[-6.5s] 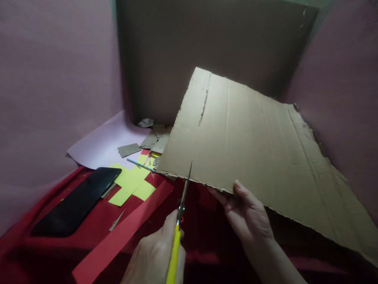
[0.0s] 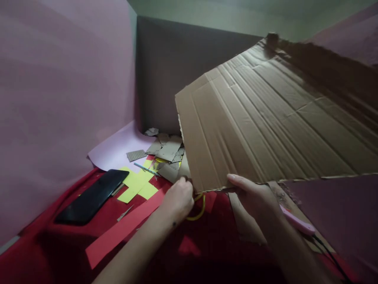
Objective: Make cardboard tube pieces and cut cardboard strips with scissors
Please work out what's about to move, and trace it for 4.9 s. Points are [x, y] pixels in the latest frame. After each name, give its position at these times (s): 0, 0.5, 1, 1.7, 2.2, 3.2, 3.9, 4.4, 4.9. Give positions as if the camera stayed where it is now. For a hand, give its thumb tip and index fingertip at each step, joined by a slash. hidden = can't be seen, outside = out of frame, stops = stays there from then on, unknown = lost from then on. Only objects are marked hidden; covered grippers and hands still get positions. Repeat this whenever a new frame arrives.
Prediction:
large cardboard sheet: [272, 118] [204, 76] [84, 77] [186, 107] stops
scissors with yellow and red handles: [194, 201] [193, 204] [197, 201] [205, 192] [220, 185] stops
long cardboard strip: [185, 166] [185, 166] [185, 166] [190, 152] [212, 135] [205, 175] [214, 161] [205, 158] [213, 147]
left hand: [188, 192]/[192, 193] [172, 172]/[172, 164] [132, 153]/[124, 157] [188, 156]/[182, 152] [209, 153]/[201, 149] unknown
right hand: [233, 179]/[234, 181] [162, 172]/[161, 155] [197, 201]/[184, 194] [206, 182]/[200, 182] [215, 169]/[208, 168] [215, 173]/[211, 214] [218, 168]/[214, 186] [216, 182]/[209, 193] [214, 171]/[205, 171]

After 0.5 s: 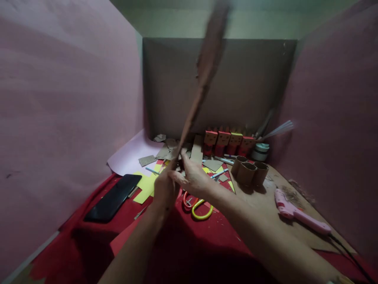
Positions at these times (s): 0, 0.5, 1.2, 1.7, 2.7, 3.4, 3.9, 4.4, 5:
large cardboard sheet: [201, 87] [105, 100] [186, 121] stops
scissors with yellow and red handles: [201, 202] [204, 199] [211, 191] [224, 183] stops
long cardboard strip: [197, 151] [197, 151] [207, 149] [233, 130] [228, 164] [237, 153] [229, 152] [232, 144] [229, 145]
left hand: [180, 173]/[180, 166] [144, 157]/[137, 162] [194, 158]/[188, 155] [213, 153]/[206, 151] unknown
right hand: [171, 173]/[169, 158] [204, 199]/[191, 193] [213, 181]/[207, 182] [219, 169]/[213, 168] [220, 172]/[217, 210] [222, 167]/[219, 185] [220, 180]/[214, 191] [219, 171]/[210, 171] [221, 171]/[216, 169]

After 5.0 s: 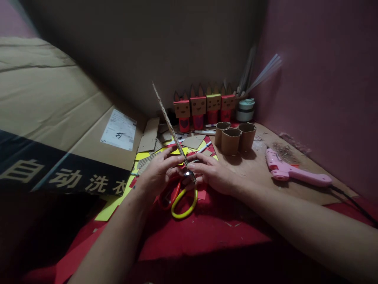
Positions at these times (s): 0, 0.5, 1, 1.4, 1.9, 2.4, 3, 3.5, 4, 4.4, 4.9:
long cardboard strip: [175, 138] [176, 138] [179, 133] [176, 134] [180, 138] [183, 141] stops
left hand: [186, 158]/[186, 149] [187, 159]/[186, 147] [189, 160]/[185, 149] [190, 166]/[185, 176] [193, 174]/[191, 181] [192, 174]/[188, 181] [193, 176]/[190, 184] [196, 174]/[194, 185] [196, 175]/[194, 185] [196, 172]/[193, 182] [197, 175]/[193, 184]
right hand: [187, 166]/[186, 162] [188, 166]/[186, 164] [190, 161]/[186, 159] [188, 162]/[186, 161] [188, 161]/[192, 164] [190, 161]/[194, 172] [192, 169]/[194, 173] [196, 171]/[196, 174] [194, 171]/[194, 175] [192, 170]/[192, 175] [191, 170]/[193, 175]

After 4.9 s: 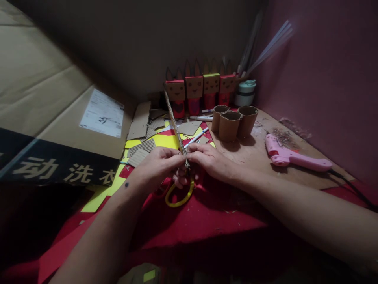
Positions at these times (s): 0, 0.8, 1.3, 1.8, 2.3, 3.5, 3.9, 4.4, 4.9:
left hand: [191, 162]/[188, 172] [188, 165]/[188, 170] [182, 158]/[180, 165] [183, 158]/[182, 165] [186, 159]/[183, 163] [185, 161]/[184, 159] [187, 160]/[183, 163] [185, 155]/[181, 164] [183, 155]/[180, 163]
right hand: [186, 157]/[187, 162] [185, 162]/[187, 166] [187, 164]/[189, 163] [187, 162]/[191, 164] [188, 159]/[193, 162] [191, 156]/[194, 160] [192, 156]/[193, 159] [192, 155]/[193, 160] [193, 153]/[192, 158]

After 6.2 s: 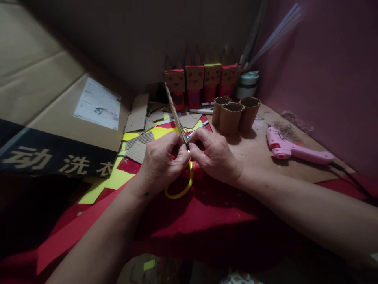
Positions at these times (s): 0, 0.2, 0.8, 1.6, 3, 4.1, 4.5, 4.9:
right hand: [193, 145]/[194, 150] [193, 145]/[194, 149] [191, 149]/[191, 154] [192, 146]/[194, 151] [191, 148]/[192, 151] [183, 145]/[191, 148] [189, 145]/[195, 150] [188, 145]/[191, 152]

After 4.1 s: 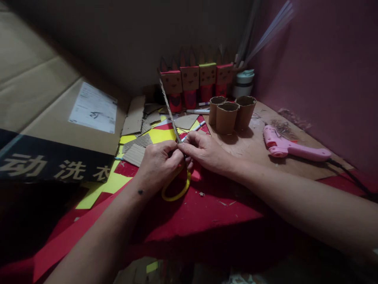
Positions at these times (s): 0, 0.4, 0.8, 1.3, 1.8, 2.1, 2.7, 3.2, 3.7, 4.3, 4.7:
long cardboard strip: [171, 115] [171, 114] [172, 118] [172, 120] [169, 111] [169, 109] [160, 109] [166, 104] [168, 110] stops
left hand: [182, 152]/[180, 163] [183, 154]/[178, 165] [183, 153]/[182, 161] [181, 155]/[183, 161] [182, 150]/[177, 160] [179, 149]/[172, 160] [177, 151]/[173, 161] [177, 152]/[173, 162] [178, 153]/[177, 157] [180, 153]/[177, 158] [181, 148]/[177, 155]
right hand: [178, 147]/[187, 150] [185, 147]/[191, 152] [184, 147]/[187, 154] [183, 146]/[186, 154] [185, 151]/[191, 154] [185, 152]/[189, 156] [187, 151]/[192, 155] [185, 152]/[191, 156] [183, 155]/[187, 158] [188, 153]/[194, 155] [187, 153]/[191, 156]

